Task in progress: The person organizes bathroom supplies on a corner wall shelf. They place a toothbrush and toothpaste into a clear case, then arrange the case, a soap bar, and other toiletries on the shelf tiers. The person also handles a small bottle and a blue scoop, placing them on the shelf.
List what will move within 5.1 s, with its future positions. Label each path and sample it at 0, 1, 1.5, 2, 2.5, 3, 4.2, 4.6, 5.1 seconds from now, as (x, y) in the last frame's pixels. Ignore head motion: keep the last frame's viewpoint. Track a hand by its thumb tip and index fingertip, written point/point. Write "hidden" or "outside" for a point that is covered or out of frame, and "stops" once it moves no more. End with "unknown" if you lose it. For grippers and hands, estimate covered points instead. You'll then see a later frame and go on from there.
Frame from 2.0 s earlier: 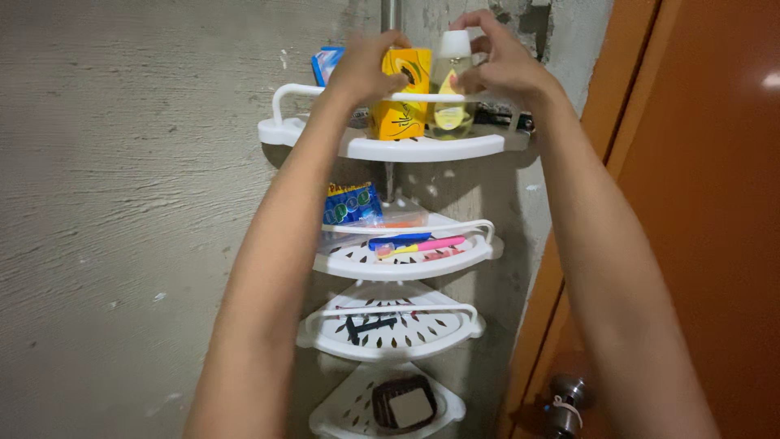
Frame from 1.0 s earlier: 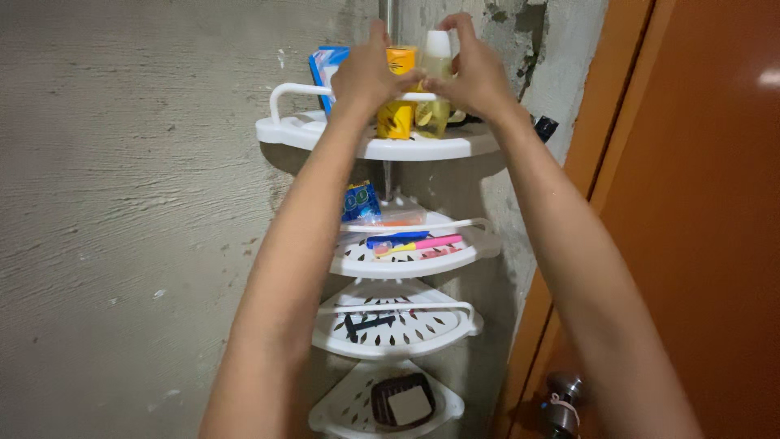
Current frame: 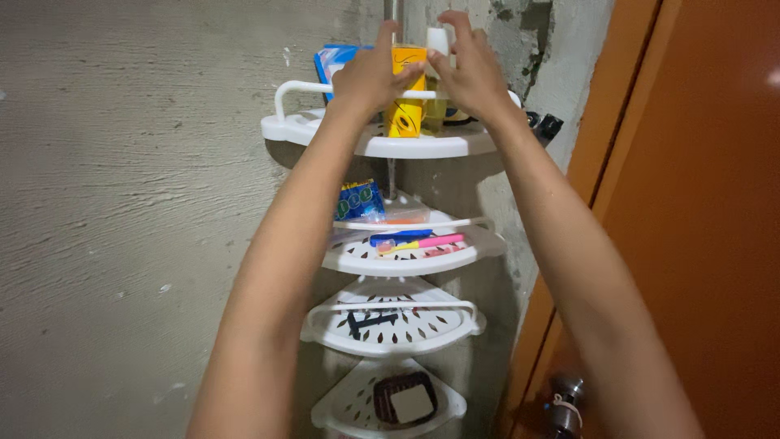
yellow soap box: (407, 93) (397, 120) stops
small yellowish bottle with white cap: (435, 85) (427, 96) (424, 100) (415, 123) stops
blue Hapee toothpaste sachet pack: (360, 201) (360, 201) (360, 201) (360, 201) (360, 201) (360, 201) (360, 201) (352, 218) (369, 207)
orange toothbrush in clear case: (390, 217) (390, 217) (390, 217) (390, 217) (390, 217) (390, 230) (407, 240) (396, 244) (396, 236)
left hand: (418, 74)/(393, 35) (382, 78)/(353, 96) (384, 104)/(357, 101) (389, 110)/(373, 79) (413, 127)/(400, 95) (372, 231)/(373, 220) (419, 236)/(415, 229) (354, 228)/(348, 211) (376, 178)/(374, 169)
right hand: (431, 59)/(442, 21) (434, 75)/(445, 48) (433, 80)/(442, 55) (453, 75)/(458, 63) (448, 129)/(458, 115) (415, 224)/(413, 226) (457, 230)/(450, 227) (440, 241)/(434, 232) (419, 242)/(415, 228)

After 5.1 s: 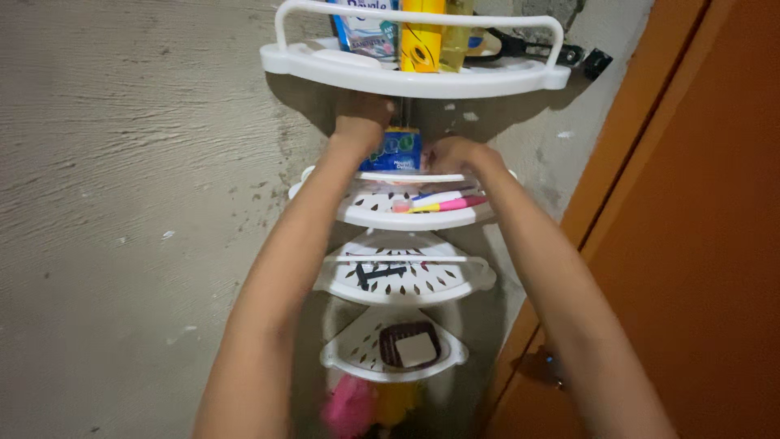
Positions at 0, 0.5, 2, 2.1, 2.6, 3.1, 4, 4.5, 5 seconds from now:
blue Hapee toothpaste sachet pack: (392, 151) (404, 151) (436, 152) (437, 152) (431, 150) (397, 142) (402, 116) (398, 142) (393, 157)
left hand: (387, 114)/(385, 103) (406, 145)/(407, 106) (402, 169)/(398, 162) (396, 167)/(396, 159) (389, 164)/(395, 131) (362, 137)/(363, 122) (370, 114)/(366, 95) (366, 120)/(366, 100) (378, 158)/(363, 152)
right hand: (430, 186)/(426, 171) (438, 179)/(455, 168) (469, 167)/(479, 152) (471, 167)/(481, 151) (469, 158)/(477, 145) (431, 140)/(433, 133) (439, 119)/(443, 106) (436, 123)/(443, 105) (430, 160)/(432, 147)

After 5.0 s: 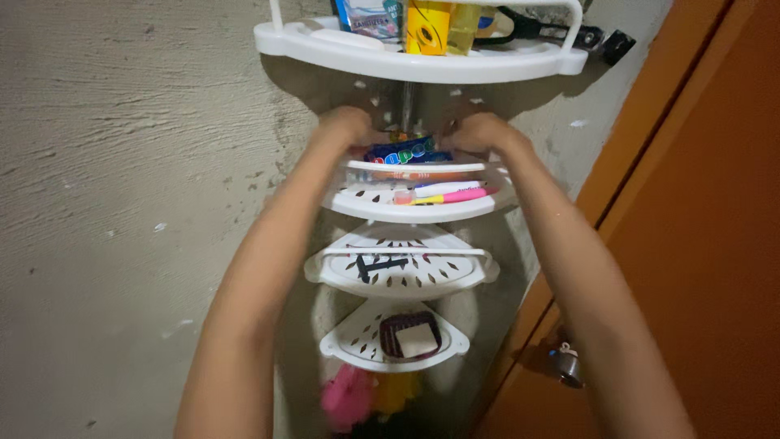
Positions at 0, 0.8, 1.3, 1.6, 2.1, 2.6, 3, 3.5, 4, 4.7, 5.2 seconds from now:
blue Hapee toothpaste sachet pack: (406, 151) (408, 173) stops
orange toothbrush in clear case: (412, 174) (416, 170) (418, 168) (398, 182) stops
blue and white Colgate toothbrush: (442, 188) (436, 192) (430, 177) (435, 190) stops
silver and pink foil sachet: hidden hidden hidden hidden (402, 252) (392, 241) (393, 241) (391, 247) (391, 247) (389, 239) (400, 246)
black razor: (378, 265) (378, 265) (378, 265) (378, 265) (378, 265) (378, 265) (378, 265) (378, 265) (380, 256) (383, 260) (400, 270)
left hand: (384, 146)/(367, 139) (412, 195)/(414, 174) (408, 196)/(407, 185) (395, 260)/(399, 252) (363, 250)/(359, 238) (362, 239)/(366, 222) (367, 235)/(361, 221) (379, 281)/(372, 277) (387, 279)/(377, 268) (383, 280)/(371, 264) (392, 281)/(377, 266)
right hand: (440, 150)/(442, 136) (457, 199)/(446, 162) (457, 194)/(450, 171) (454, 212)/(456, 209) (444, 241)/(435, 227) (424, 239)/(423, 229) (417, 238)/(419, 224) (406, 273)/(409, 274) (389, 279)/(390, 253) (396, 272)/(381, 246) (410, 284)/(402, 263)

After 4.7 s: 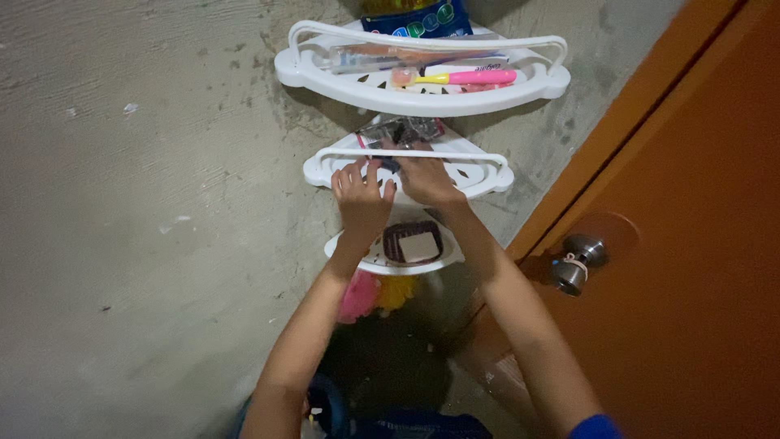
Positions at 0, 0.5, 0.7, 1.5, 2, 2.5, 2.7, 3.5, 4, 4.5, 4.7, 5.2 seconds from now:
silver and pink foil sachet: (401, 133) (413, 142) (413, 142) (413, 142) (413, 142) (413, 142) (413, 142) (413, 142) (413, 142) (413, 142) (413, 142) (426, 133)
black razor: (391, 160) (410, 174) stops
left hand: (390, 183)/(377, 164) (401, 185)/(384, 167) (399, 183)/(382, 164) (387, 183)/(373, 167) (400, 253)/(382, 239) (382, 240)/(379, 231) (378, 244)/(374, 228) (380, 243)/(378, 242) (385, 248)/(374, 234) (356, 235)/(351, 230) (384, 198)/(379, 194) (407, 159)/(409, 150)
right hand: (405, 174)/(389, 144) (420, 188)/(412, 164) (421, 192)/(413, 169) (421, 193)/(419, 179) (442, 252)/(439, 241) (427, 252)/(426, 246) (424, 248)/(430, 234) (426, 252)/(436, 236) (423, 253)/(421, 240) (469, 232)/(473, 226) (481, 171)/(482, 171) (438, 124)/(447, 97)

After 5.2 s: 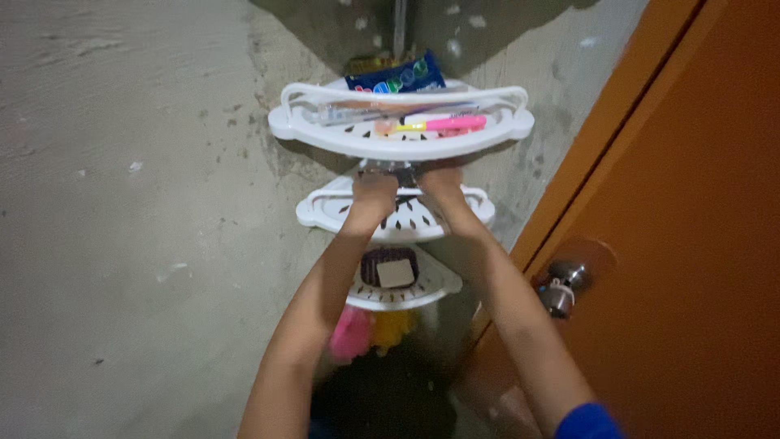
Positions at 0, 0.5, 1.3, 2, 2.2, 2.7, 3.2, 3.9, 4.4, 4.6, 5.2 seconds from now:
pink and yellow toothbrush: (431, 124) (431, 124) (431, 124) (431, 124) (417, 129) (415, 132) (398, 143) stops
silver and pink foil sachet: (402, 176) (398, 181) (395, 177) (382, 199) stops
left hand: (387, 200)/(389, 192) (391, 172)/(377, 149) (364, 162)/(364, 135) (376, 164)/(351, 134) (377, 152)/(355, 138) (370, 148)/(346, 128) (382, 226)/(362, 206) (339, 259)/(335, 249) (397, 257)/(393, 241) stops
right hand: (414, 168)/(421, 145) (417, 173)/(421, 153) (421, 170)/(420, 153) (456, 142)/(462, 127) (452, 137)/(455, 134) (458, 132)/(459, 128) (431, 217)/(439, 206) (462, 251)/(470, 238) (421, 255)/(415, 237) (421, 255)/(417, 241) (419, 238)/(417, 234)

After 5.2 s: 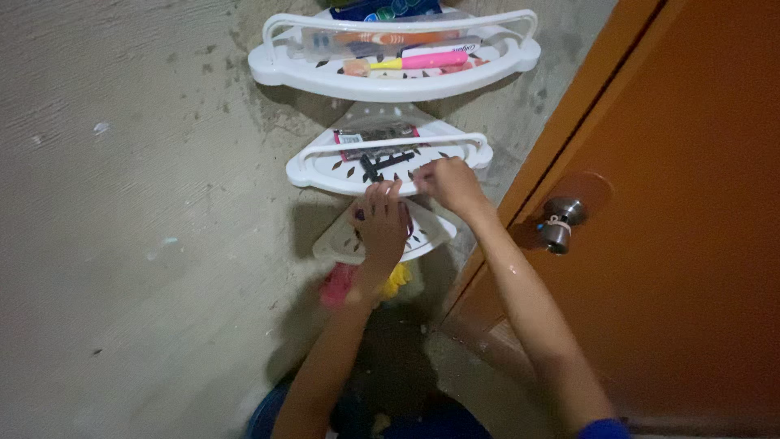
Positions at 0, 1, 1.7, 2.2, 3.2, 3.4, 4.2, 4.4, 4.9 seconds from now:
left hand: (401, 208)/(397, 185) (397, 202)/(393, 184) (370, 230)/(372, 211) (358, 268)/(343, 257) (352, 252)/(353, 251) (315, 301)/(319, 300) outside outside outside
right hand: (421, 184)/(418, 179) (408, 189)/(404, 179) (410, 220)/(400, 205) (427, 246)/(423, 237) (403, 246)/(408, 233) (356, 272)/(357, 266) outside outside outside

